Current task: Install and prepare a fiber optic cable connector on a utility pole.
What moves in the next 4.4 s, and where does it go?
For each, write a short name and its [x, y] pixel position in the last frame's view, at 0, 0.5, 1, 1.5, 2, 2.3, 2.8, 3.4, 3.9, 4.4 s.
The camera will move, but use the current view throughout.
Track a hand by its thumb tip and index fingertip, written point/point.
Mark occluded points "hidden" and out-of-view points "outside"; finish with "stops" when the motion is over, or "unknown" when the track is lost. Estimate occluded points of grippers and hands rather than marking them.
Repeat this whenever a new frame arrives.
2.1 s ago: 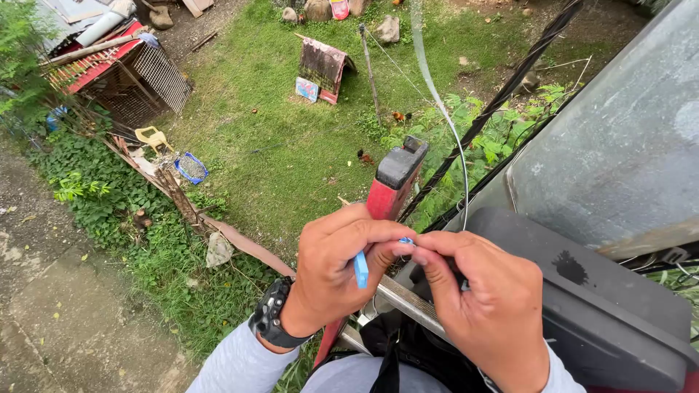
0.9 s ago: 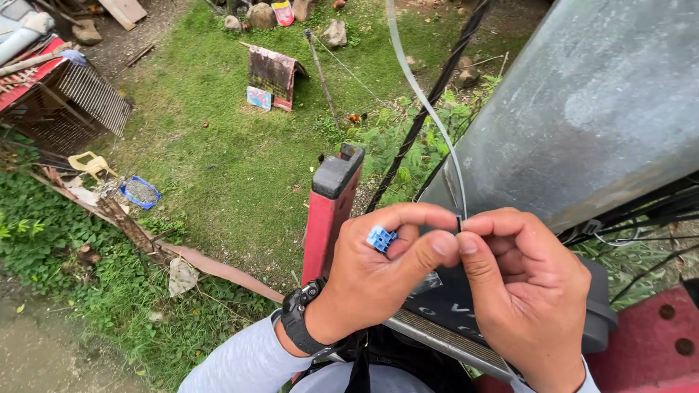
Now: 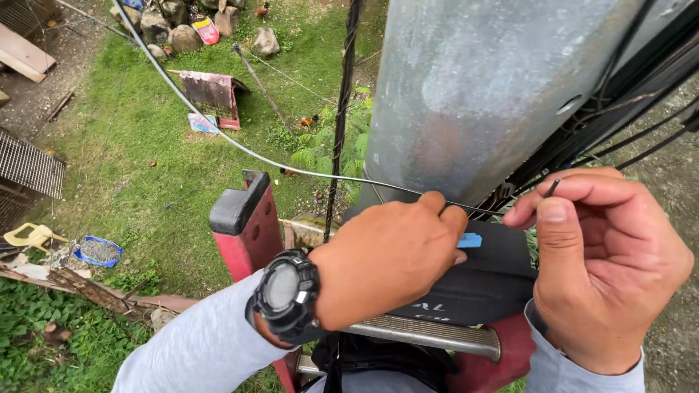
fiber optic drop cable: [349, 179] [344, 177] [220, 173] [176, 186] [196, 177] [197, 177] [200, 175] [200, 180] [194, 185] [193, 188]
blue plastic fiber holder: [467, 240] [446, 254] stops
small clear plastic bag: hidden hidden [271, 303] [220, 345] [228, 351] [233, 355] [241, 361] [240, 360] [240, 359] [237, 348]
left hand: [463, 265]/[445, 232] [451, 286]/[444, 227] [346, 286]/[333, 249] [273, 321]/[260, 311] [286, 341]/[269, 331] [294, 344]/[270, 336] [290, 346]/[280, 333] [283, 341]/[278, 338] [289, 343]/[286, 335] [288, 340]/[287, 334]
right hand: [547, 192]/[557, 200] [537, 201]/[543, 204] [354, 274]/[364, 263] [296, 311]/[293, 296] [306, 324]/[302, 317] [317, 329]/[308, 322] [322, 320]/[318, 317] [311, 326]/[307, 317] [319, 324]/[318, 320] [318, 327]/[319, 321]

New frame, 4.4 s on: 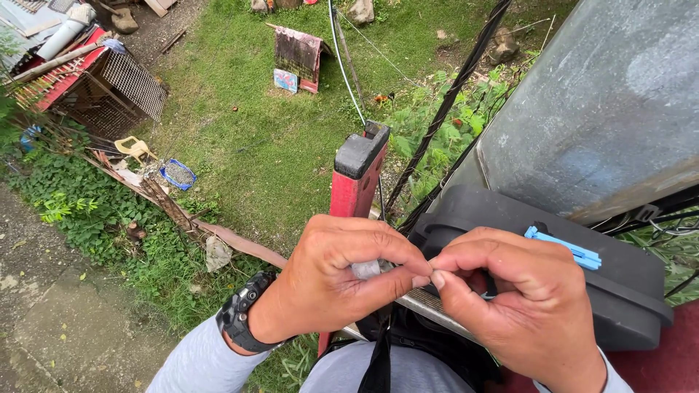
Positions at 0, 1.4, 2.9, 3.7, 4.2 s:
fiber optic drop cable: [356, 107] [338, 106] [344, 113] [354, 110] [384, 149]
small clear plastic bag: [368, 269] [380, 276] [375, 285] [362, 264] [378, 267]
left hand: [417, 276]/[422, 269] [400, 272]/[393, 257] [405, 267]/[394, 265] [405, 254]/[400, 252] [380, 234]/[390, 230]
right hand: [439, 275]/[443, 269] [413, 263]/[421, 256] [418, 272]/[416, 273] [431, 258]/[432, 251] [447, 250]/[446, 244]

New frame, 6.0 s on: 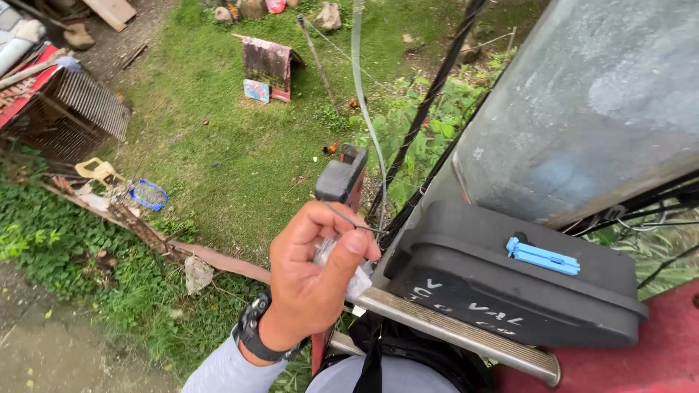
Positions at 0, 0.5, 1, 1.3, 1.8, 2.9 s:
fiber optic drop cable: [381, 164] [364, 139] [372, 120] [362, 123] [378, 128] [366, 141]
small clear plastic bag: [341, 265] [358, 257] [370, 251] [378, 249] hidden hidden
orange and black cutting pliers: hidden hidden hidden hidden [465, 310] [412, 326]
left hand: [359, 239]/[354, 233] [390, 236]/[386, 226] [393, 226]/[388, 208] [409, 228]/[406, 216] [417, 247]/[423, 235] [371, 267]/[377, 248]

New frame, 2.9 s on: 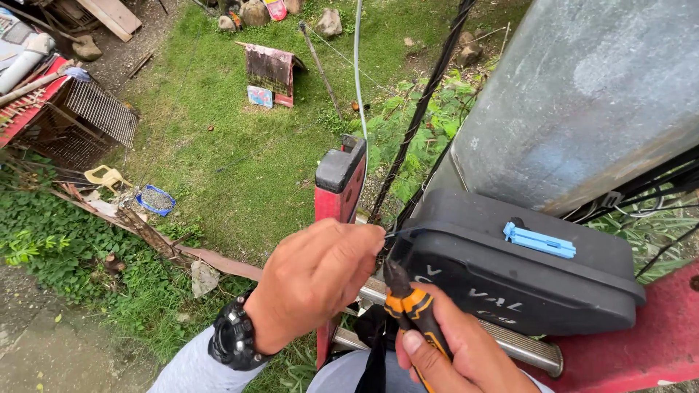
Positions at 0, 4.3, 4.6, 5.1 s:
fiber optic drop cable: [364, 131] [397, 152] [381, 118] [325, 90]
small clear plastic bag: hidden [331, 258] [337, 257] [306, 245]
left hand: [371, 250]/[376, 231] [325, 211]/[316, 211] [352, 226]/[342, 216] [328, 211]/[322, 204]
right hand: [410, 334]/[399, 285] [458, 324]/[463, 300] [473, 305]/[472, 285] [676, 312]/[674, 289]

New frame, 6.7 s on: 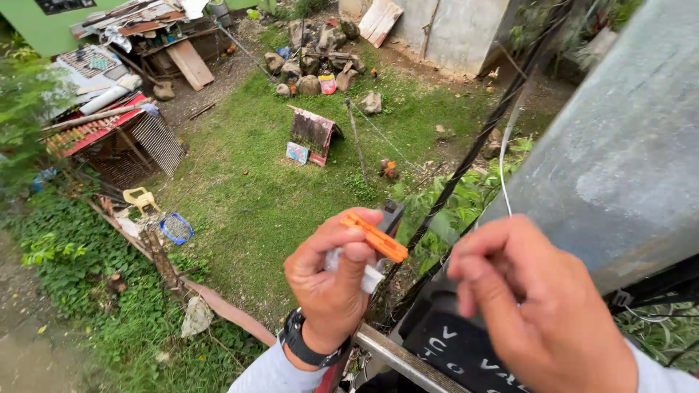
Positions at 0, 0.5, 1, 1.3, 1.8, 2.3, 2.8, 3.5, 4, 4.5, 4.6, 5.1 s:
fiber optic drop cable: [503, 180] [440, 157] [372, 176] [407, 181] [432, 184] [451, 186] [442, 191] [438, 190] [439, 186] [439, 186] [440, 187] [416, 180]
small clear plastic bag: [358, 272] [371, 265] [376, 273] [364, 284] [344, 302] [322, 322] [333, 293] [344, 299] [351, 308] [354, 309] [356, 309] [348, 300]
orange fiber stripping tool: [375, 237] [429, 236] [408, 260] [397, 334] [364, 311] [329, 287] [344, 255] [356, 263] [365, 271] [368, 272] [369, 272] [386, 258]
left hand: [355, 253]/[360, 235] [415, 254]/[400, 232] [410, 271]/[413, 233] [416, 304]/[417, 299] [392, 360]/[425, 344] [312, 316]/[348, 288] [332, 266]/[361, 240] [351, 280]/[371, 249] [364, 287]/[382, 260] [367, 288]/[384, 261] [369, 290]/[385, 264] [328, 302]/[388, 242]
right hand: [459, 270]/[458, 259] [449, 220]/[454, 224] [435, 229]/[440, 240] [421, 284]/[428, 291] unknown

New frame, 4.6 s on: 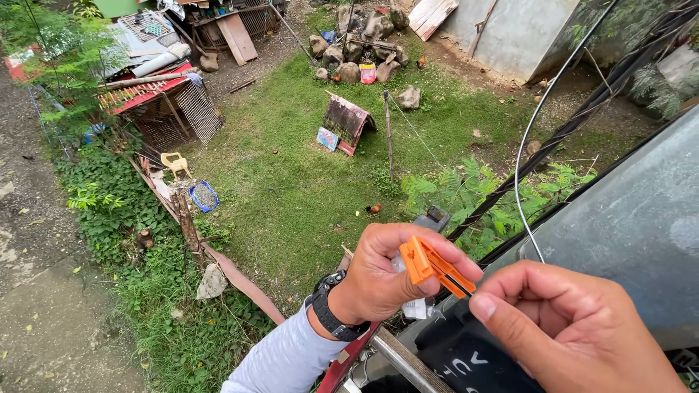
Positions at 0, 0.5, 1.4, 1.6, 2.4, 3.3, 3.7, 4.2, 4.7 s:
fiber optic drop cable: [517, 186] [489, 174] [531, 193] [564, 198] [635, 284] [633, 284] [640, 280] [637, 281] [648, 269]
small clear plastic bag: [415, 303] [421, 294] [380, 261] [407, 302] hidden hidden hidden hidden hidden
orange fiber stripping tool: [434, 266] [453, 254] [389, 206] [422, 252] outside [608, 356] [617, 345] [609, 340] [602, 336]
left hand: [433, 286]/[452, 260] [403, 292]/[468, 237] [387, 210]/[404, 206] [400, 240]/[414, 233] outside [605, 384]/[600, 343] [650, 355]/[652, 337] [617, 346]/[620, 331] [620, 367]/[603, 329]
right hand: [486, 309]/[485, 295] [494, 293]/[495, 277] [512, 316]/[517, 310] [535, 313]/[537, 309] [680, 330]/[685, 320] [676, 319]/[687, 318] [691, 313]/[695, 314] [681, 313]/[692, 314] [686, 309]/[686, 309]

